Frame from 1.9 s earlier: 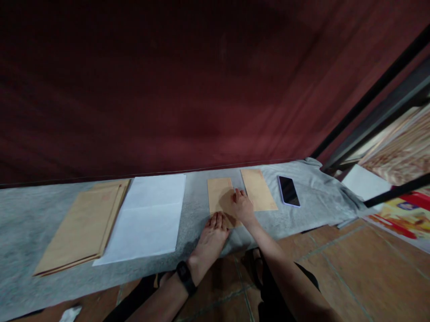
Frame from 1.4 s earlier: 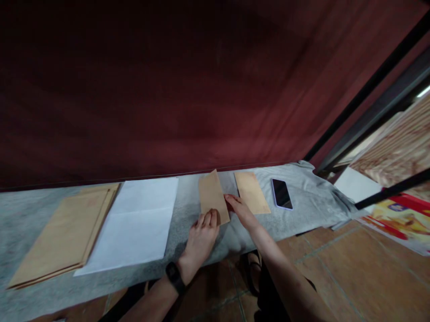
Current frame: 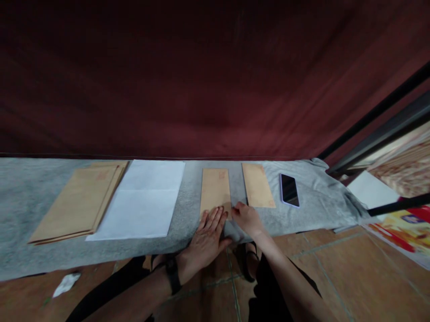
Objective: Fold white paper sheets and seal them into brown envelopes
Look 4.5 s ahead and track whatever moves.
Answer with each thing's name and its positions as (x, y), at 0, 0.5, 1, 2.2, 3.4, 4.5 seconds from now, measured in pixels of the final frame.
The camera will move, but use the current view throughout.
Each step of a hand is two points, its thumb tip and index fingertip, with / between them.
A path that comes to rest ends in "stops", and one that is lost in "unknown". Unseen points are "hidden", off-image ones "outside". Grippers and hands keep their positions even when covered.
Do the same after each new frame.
left hand: (229, 240)/(228, 215) (228, 246)/(226, 221) (230, 249)/(229, 221) (221, 233)/(217, 212) (234, 222)/(232, 201) (243, 239)/(242, 210)
right hand: (231, 211)/(231, 214) (217, 214)/(211, 205) (217, 198)/(214, 188) (217, 221)/(216, 203) (219, 221)/(215, 205) unknown

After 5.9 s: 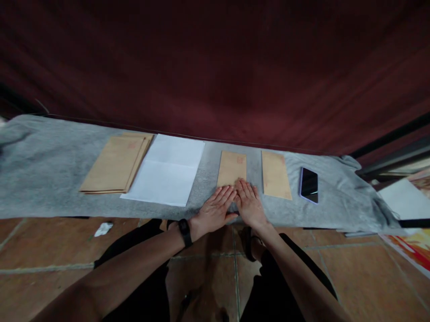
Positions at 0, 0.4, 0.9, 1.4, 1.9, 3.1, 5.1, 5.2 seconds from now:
left hand: (236, 216)/(235, 194) (231, 213)/(234, 194) (228, 213)/(228, 194) (225, 208)/(225, 189) (229, 190)/(234, 179) (241, 171)/(245, 164) (219, 195)/(217, 172) (220, 195)/(216, 172)
right hand: (237, 196)/(237, 183) (227, 212)/(231, 192) (234, 215)/(238, 196) (235, 211)/(239, 193) (226, 209)/(230, 193) (224, 207)/(229, 190) (243, 201)/(238, 184) (242, 201)/(237, 185)

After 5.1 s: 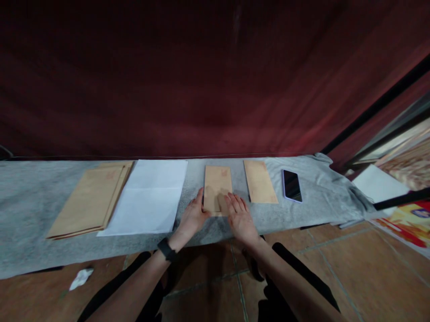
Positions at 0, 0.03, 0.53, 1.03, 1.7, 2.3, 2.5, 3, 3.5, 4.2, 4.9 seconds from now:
small brown envelope: (218, 190) (218, 189) (222, 180) (226, 185) (219, 186) stops
left hand: (208, 213)/(202, 190) (208, 212)/(202, 189) (219, 200)/(216, 186) (223, 206)/(214, 191) (207, 210)/(209, 193) (228, 223)/(229, 206) (223, 221)/(229, 209) (222, 219)/(227, 213) (238, 231)/(237, 216) (232, 231)/(235, 211) (210, 213)/(219, 199)
right hand: (232, 214)/(225, 198) (231, 214)/(223, 198) (232, 208)/(226, 195) (227, 205)/(227, 209) (225, 218)/(223, 202) (231, 216)/(225, 204) (233, 211)/(225, 204) (225, 208)/(220, 202) (219, 197)/(215, 189) (220, 191)/(220, 178) (218, 218)/(221, 199)

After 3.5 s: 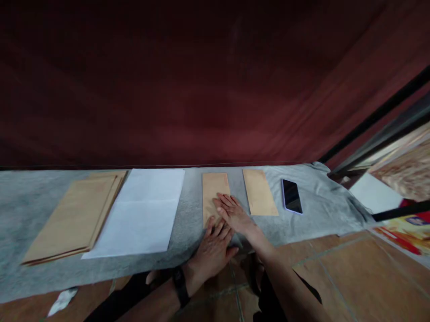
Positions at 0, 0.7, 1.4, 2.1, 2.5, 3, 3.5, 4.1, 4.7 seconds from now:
left hand: (238, 249)/(237, 231) (232, 249)/(235, 226) (208, 227)/(218, 213) (226, 187)/(227, 177) (227, 205)/(230, 195) (227, 236)/(230, 215) (220, 252)/(228, 225) (226, 217)/(233, 205) (229, 202)/(230, 189)
right hand: (218, 210)/(214, 201) (219, 203)/(219, 190) (218, 234)/(220, 213) (217, 238)/(218, 217) (220, 247)/(221, 223) (232, 225)/(227, 229) (232, 237)/(228, 231) (234, 228)/(228, 223) (233, 228)/(229, 227)

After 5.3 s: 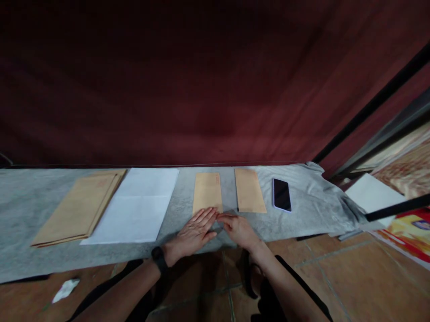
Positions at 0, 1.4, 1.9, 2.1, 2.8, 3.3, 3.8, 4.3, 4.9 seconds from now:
small brown envelope: (208, 195) (208, 195) (208, 195) (208, 195) (208, 195) (208, 194) (190, 191) (206, 197) (209, 198)
left hand: (217, 235)/(220, 215) (207, 249)/(204, 221) (209, 248)/(207, 222) (208, 249)/(205, 222) (205, 241)/(195, 220) (205, 227)/(201, 216) (203, 207)/(206, 211) (214, 216)/(217, 230) (219, 245)/(218, 220)
right hand: (225, 223)/(214, 221) (217, 237)/(218, 216) (206, 240)/(206, 220) (207, 240)/(209, 220) (221, 231)/(219, 217) (223, 215)/(220, 210) (215, 213)/(213, 215) (216, 214)/(218, 222) (223, 217)/(226, 224)

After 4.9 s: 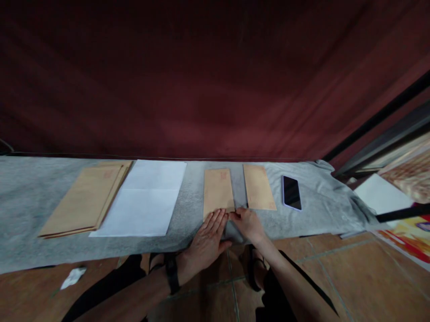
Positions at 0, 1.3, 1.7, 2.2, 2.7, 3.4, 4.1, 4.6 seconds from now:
left hand: (230, 242)/(229, 217) (209, 235)/(217, 215) (214, 229)/(221, 212) (220, 203)/(224, 191) (226, 193)/(225, 181) (228, 198)/(232, 186) (226, 231)/(225, 209) (218, 240)/(216, 215)
right hand: (232, 213)/(235, 220) (214, 242)/(218, 220) (216, 239)/(217, 219) (216, 236)/(216, 218) (216, 235)/(216, 218) (217, 233)/(216, 218) (222, 238)/(221, 220) (224, 238)/(227, 218)

